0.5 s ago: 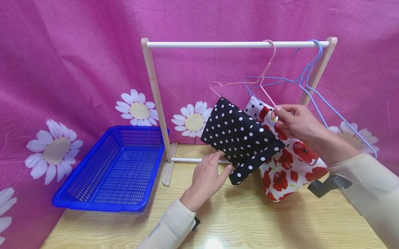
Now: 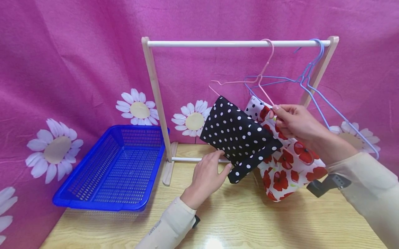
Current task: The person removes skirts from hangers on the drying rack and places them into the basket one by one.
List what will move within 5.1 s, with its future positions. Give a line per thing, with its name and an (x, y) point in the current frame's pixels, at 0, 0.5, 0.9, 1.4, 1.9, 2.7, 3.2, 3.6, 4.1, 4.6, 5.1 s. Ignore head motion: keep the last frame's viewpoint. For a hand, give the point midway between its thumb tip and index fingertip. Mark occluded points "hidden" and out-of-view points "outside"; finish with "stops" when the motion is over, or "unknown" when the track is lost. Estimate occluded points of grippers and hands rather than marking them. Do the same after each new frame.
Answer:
black polka-dot skirt: (238, 136) (237, 136) (236, 136) (233, 136) (235, 137) (234, 137) (233, 137) (233, 137) (231, 138) (229, 140) (226, 142)
left hand: (228, 156) (228, 157) (226, 156) (222, 155) (222, 155) (224, 157) (229, 156) (227, 156) (225, 153) (222, 150) (218, 151)

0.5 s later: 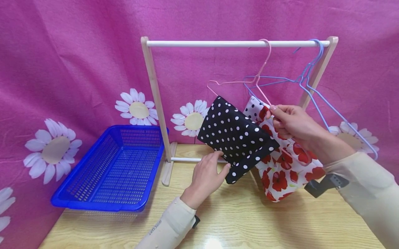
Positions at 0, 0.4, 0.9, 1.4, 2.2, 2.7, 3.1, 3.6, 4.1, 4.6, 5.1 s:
black polka-dot skirt: (236, 136) (235, 136) (233, 137) (234, 137) (234, 137) (233, 137) (232, 137) (230, 138) (229, 140) (225, 142) (221, 143)
left hand: (227, 157) (225, 156) (221, 155) (221, 155) (223, 157) (228, 156) (227, 156) (224, 153) (222, 150) (218, 151) (211, 152)

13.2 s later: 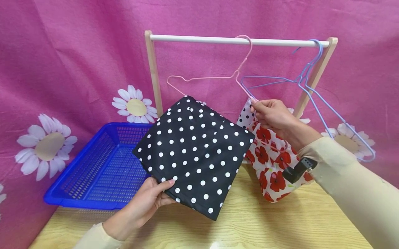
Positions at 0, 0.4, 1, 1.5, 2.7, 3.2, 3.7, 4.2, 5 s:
black polka-dot skirt: (194, 156) (192, 156) (189, 155) (195, 158) (191, 150) (189, 147) (186, 145) (185, 142) (182, 142)
left hand: (181, 177) (174, 176) (169, 175) (175, 185) (160, 172) (152, 164) (143, 158) (139, 154) (131, 143)

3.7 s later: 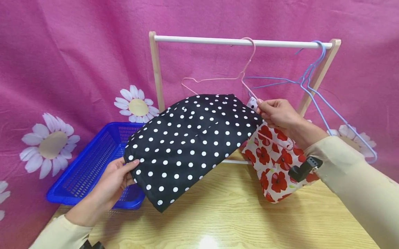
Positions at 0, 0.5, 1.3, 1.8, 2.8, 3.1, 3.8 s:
black polka-dot skirt: (188, 145) (187, 142) (185, 142) (184, 142) (164, 172) (165, 172) hidden
left hand: (146, 158) (141, 154) (133, 143) (133, 141) (137, 147) (137, 146) unknown

